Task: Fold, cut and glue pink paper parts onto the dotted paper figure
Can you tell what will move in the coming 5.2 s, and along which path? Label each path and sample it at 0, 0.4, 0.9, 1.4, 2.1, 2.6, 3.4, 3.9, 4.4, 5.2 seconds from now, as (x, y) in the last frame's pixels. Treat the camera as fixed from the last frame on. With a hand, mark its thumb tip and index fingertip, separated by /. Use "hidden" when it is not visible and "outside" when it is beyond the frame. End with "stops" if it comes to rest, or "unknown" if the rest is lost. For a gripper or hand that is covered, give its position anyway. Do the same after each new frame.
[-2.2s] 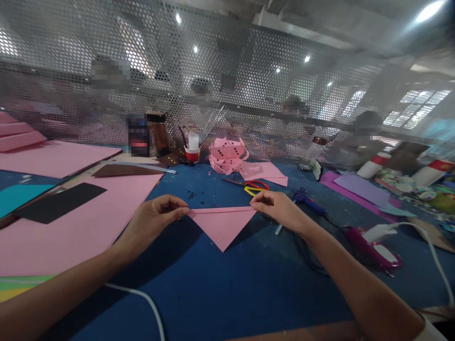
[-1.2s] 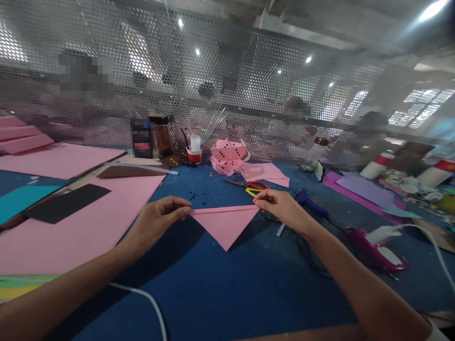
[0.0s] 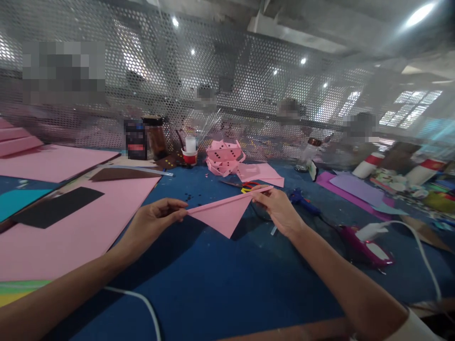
folded pink paper triangle: (223, 214) (224, 215) (225, 218) (224, 221) (222, 224) (220, 225) (213, 222) (213, 239) (213, 251) (217, 247)
left hand: (190, 210)/(187, 207) (191, 212)/(189, 208) (192, 216)/(192, 214) (195, 219)/(192, 224) (197, 222)/(196, 223) (196, 222)/(194, 225) (192, 218)/(190, 224) (196, 231)/(196, 234) (196, 243)/(204, 244) (201, 269)/(218, 259)
right hand: (251, 192)/(250, 190) (251, 192)/(247, 192) (250, 193)/(246, 193) (248, 196)/(243, 195) (244, 196)/(240, 196) (243, 197)/(239, 198) (243, 227)/(227, 221) (225, 252)/(226, 250) (220, 259)/(226, 261) (223, 255)/(226, 252)

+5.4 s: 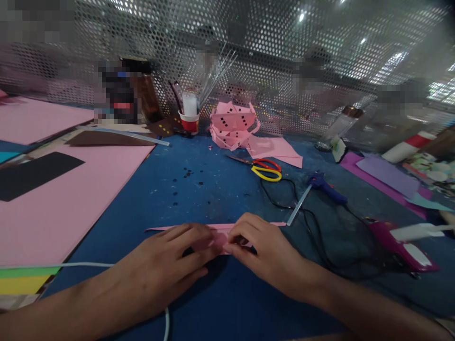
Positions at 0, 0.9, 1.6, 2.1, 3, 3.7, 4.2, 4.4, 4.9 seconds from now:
left hand: (203, 262)/(223, 253) (208, 275)/(228, 256) (205, 278)/(228, 254) (205, 278)/(226, 253) (213, 275)/(224, 261) (214, 277)/(227, 259) (214, 273)/(223, 257) (210, 274)/(223, 257) (198, 276)/(221, 256)
right hand: (227, 248)/(232, 247) (228, 256)/(229, 250) (228, 257)/(230, 253) (228, 256)/(231, 253) (232, 267)/(229, 264) (245, 269)/(240, 263) (244, 270)/(241, 266) (244, 268)/(243, 265) (249, 269)/(246, 266)

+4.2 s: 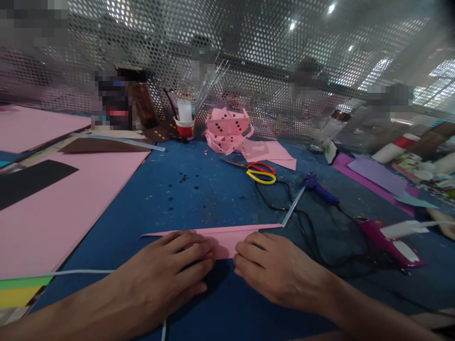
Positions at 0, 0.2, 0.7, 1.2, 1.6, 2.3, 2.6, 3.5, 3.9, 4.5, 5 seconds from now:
left hand: (210, 277)/(219, 261) (206, 278)/(219, 260) (194, 280)/(217, 259) (188, 282)/(213, 261) (193, 285)/(219, 258) (206, 286)/(222, 264) (209, 289)/(223, 266) (195, 290)/(220, 261) (200, 294)/(223, 263) (194, 287)/(218, 261) (186, 283)/(211, 265)
right hand: (239, 273)/(237, 269) (240, 271)/(239, 268) (244, 272)/(241, 269) (246, 274)/(245, 270) (245, 270)/(238, 265) (238, 273)/(238, 267) (236, 276)/(235, 265) (236, 249)/(238, 251) (230, 252)/(231, 246) (246, 255)/(234, 246) (251, 248)/(236, 240)

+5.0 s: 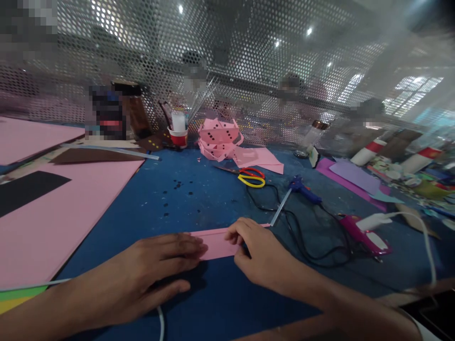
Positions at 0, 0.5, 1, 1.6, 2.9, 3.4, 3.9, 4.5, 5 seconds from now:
folded pink paper triangle: (213, 244) (213, 244) (204, 226) (196, 217) (176, 191) (171, 193) (178, 194) (179, 200) (181, 205)
red and yellow scissors: (244, 175) (244, 175) (244, 175) (242, 177) (246, 217) (243, 224) (239, 224) (234, 231) (233, 234)
left hand: (182, 284)/(205, 265) (187, 251)/(205, 240) (192, 222)/(189, 227) (186, 218)/(184, 218) (166, 191)/(169, 194) (167, 192)/(162, 189) (166, 198)/(163, 203) (179, 215)/(171, 197) (182, 221)/(177, 216)
right hand: (243, 247)/(228, 240) (236, 228)/(236, 230) (249, 183)/(244, 183) (249, 181)/(250, 173) (245, 232)/(253, 233) (241, 237)/(253, 237) (238, 239)/(250, 239) (232, 246)/(244, 248) (233, 247)/(242, 249)

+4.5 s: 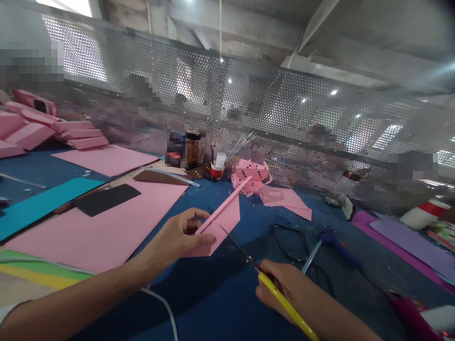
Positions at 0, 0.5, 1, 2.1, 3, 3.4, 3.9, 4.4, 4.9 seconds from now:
left hand: (217, 241)/(210, 223) (220, 248)/(214, 242) (219, 247)/(216, 244) (219, 248)/(216, 245) (219, 248)/(213, 247) stops
right hand: (258, 290)/(270, 297) (258, 292)/(267, 299) (260, 297)/(268, 301) (260, 298)/(267, 301) (258, 294)/(268, 302) (261, 296)/(269, 301) (263, 300)/(269, 299) stops

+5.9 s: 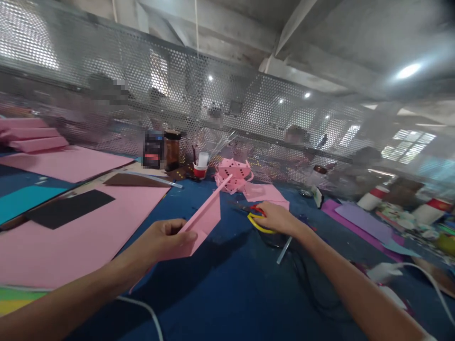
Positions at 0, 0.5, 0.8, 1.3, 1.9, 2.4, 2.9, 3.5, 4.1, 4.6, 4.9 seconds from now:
folded pink paper triangle: (198, 229) (201, 237) (211, 256) (217, 256) (215, 246) (215, 249) (209, 258) (206, 252) (208, 255) stops
left hand: (202, 236)/(191, 241) (204, 243)/(198, 245) (210, 266)/(207, 259) (212, 253)/(200, 260) (207, 245)/(198, 252) (208, 247)/(199, 250) (213, 256)/(204, 262) (211, 245)/(196, 257) (209, 254)/(201, 258) stops
right hand: (252, 218)/(257, 217) (244, 206)/(241, 207) (227, 227)/(232, 239) (238, 227)/(239, 240) (248, 216)/(241, 231) (228, 243)/(232, 239) (223, 252)/(226, 241) (230, 255)/(224, 248) (220, 264)/(220, 264) (222, 261)/(220, 264) (223, 260)/(220, 262)

